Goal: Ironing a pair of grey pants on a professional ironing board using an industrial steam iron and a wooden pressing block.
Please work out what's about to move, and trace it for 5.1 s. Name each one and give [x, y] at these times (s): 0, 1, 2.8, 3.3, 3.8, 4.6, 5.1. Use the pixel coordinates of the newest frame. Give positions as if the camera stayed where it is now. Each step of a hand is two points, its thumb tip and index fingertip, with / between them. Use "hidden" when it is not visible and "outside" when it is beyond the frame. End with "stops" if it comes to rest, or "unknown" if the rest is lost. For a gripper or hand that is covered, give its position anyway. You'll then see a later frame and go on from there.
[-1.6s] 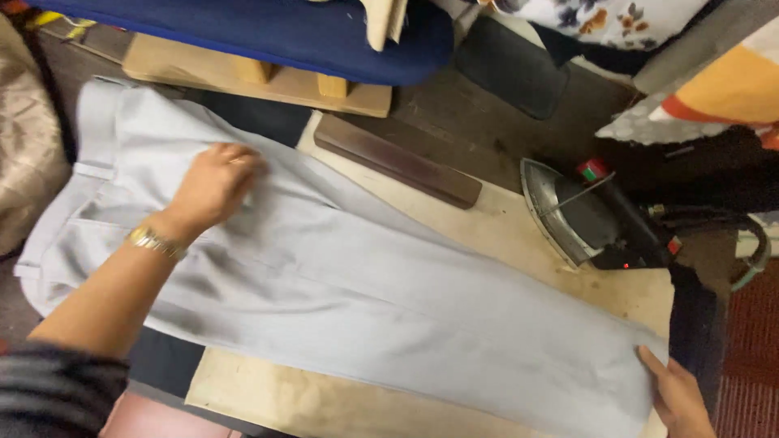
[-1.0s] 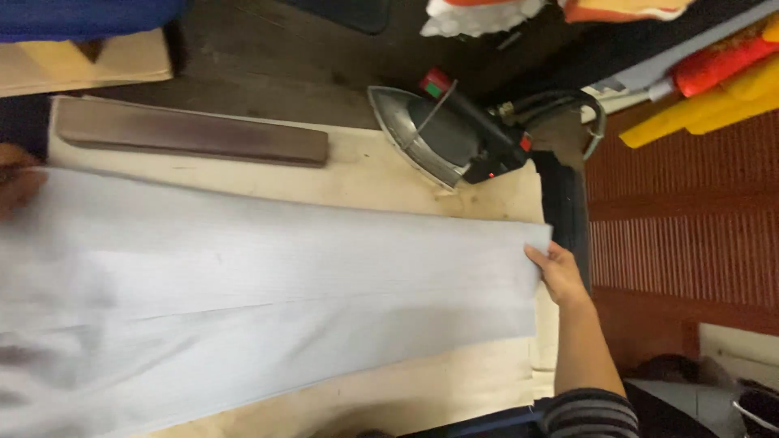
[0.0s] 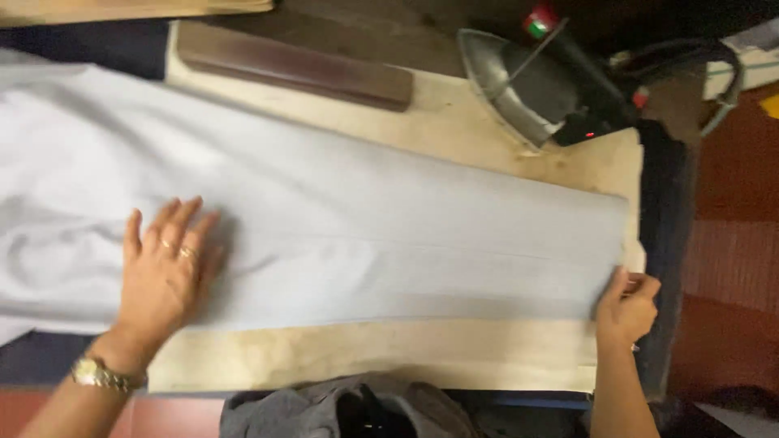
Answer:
light grey pants: [237, 219] [262, 225] [248, 219] stops
black and silver steam iron: [550, 88] [550, 88] [550, 88] [543, 97] [576, 272] [508, 331] [221, 340]
left hand: [202, 244]/[206, 205] [160, 332]/[188, 315] unknown
right hand: [625, 268]/[633, 279] [620, 271]/[623, 285] [618, 151]/[646, 115] [536, 41]/[549, 74] [590, 267]/[594, 256] [491, 326]/[522, 340] [177, 348]/[247, 340]

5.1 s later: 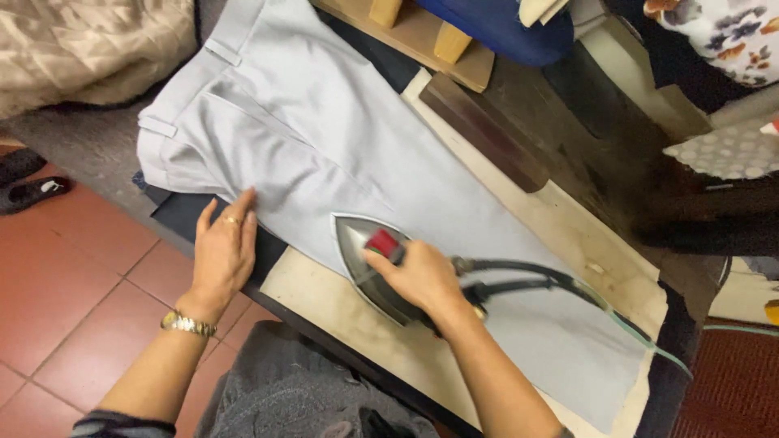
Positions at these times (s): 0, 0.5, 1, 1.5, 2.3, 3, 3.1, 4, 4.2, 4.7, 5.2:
light grey pants: [371, 195] [349, 178] [355, 203] stops
black and silver steam iron: [383, 268] [463, 312] outside [609, 373] [430, 158] [579, 290] [633, 328] [514, 288] [482, 278] [442, 243] [631, 302]
left hand: [255, 216]/[254, 188] [237, 192]/[231, 189] unknown
right hand: [364, 255]/[398, 278] [452, 317]/[489, 327] outside [624, 384]/[644, 391] [411, 115]/[440, 131] [574, 281]/[620, 293] [633, 319]/[655, 336] unknown

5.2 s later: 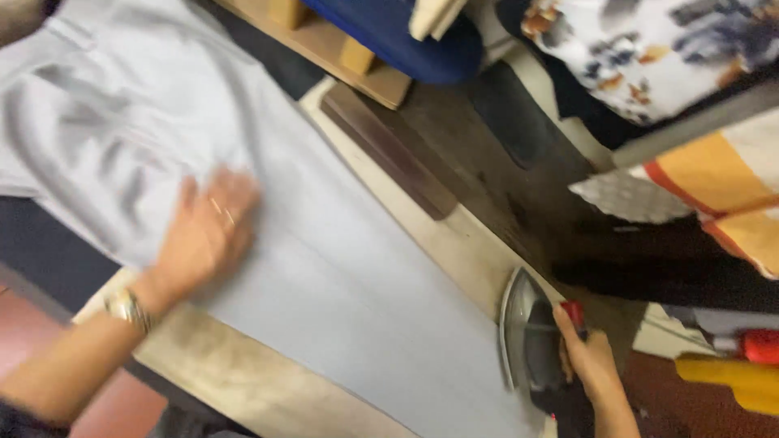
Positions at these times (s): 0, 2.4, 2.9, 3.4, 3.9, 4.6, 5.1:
light grey pants: [268, 231] [239, 246] [258, 221] [236, 210] [265, 229] [276, 224] [279, 233]
black and silver steam iron: [542, 347] [529, 267] stops
right hand: [554, 306]/[566, 359] outside [542, 398]/[532, 400] [526, 421]/[526, 435] [548, 401]/[533, 422] [546, 394]/[546, 409] [445, 363]/[465, 338]

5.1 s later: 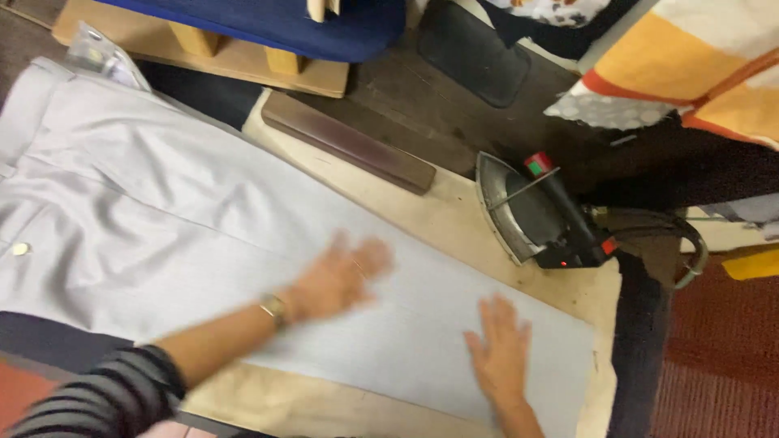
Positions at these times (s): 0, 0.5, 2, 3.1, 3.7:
black and silver steam iron: [539, 213] [539, 213] [315, 226] [673, 384] [391, 347]
left hand: [370, 297]/[389, 262] [288, 254]/[295, 219] [219, 333]/[202, 307] [219, 314]/[212, 296] [258, 309]/[237, 272]
right hand: [474, 334]/[487, 303] [583, 235]/[609, 208] [271, 210]/[323, 219] [660, 361]/[704, 398] [353, 337]/[388, 338]

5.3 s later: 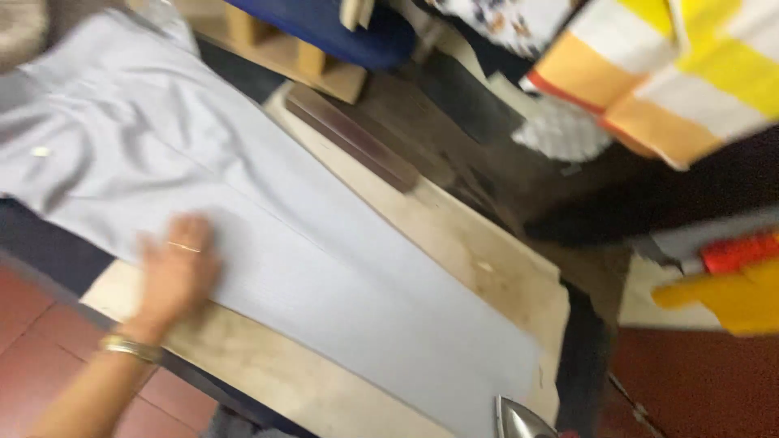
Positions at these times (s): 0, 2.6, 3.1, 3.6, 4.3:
light grey pants: [262, 213] [242, 212] [240, 214] [229, 202] [214, 196]
black and silver steam iron: [526, 422] hidden hidden [438, 173] [438, 173]
left hand: [192, 247]/[184, 218] [116, 26]/[116, 24] [116, 23]/[119, 20] [167, 19]/[144, 3] [117, 19]/[114, 13]

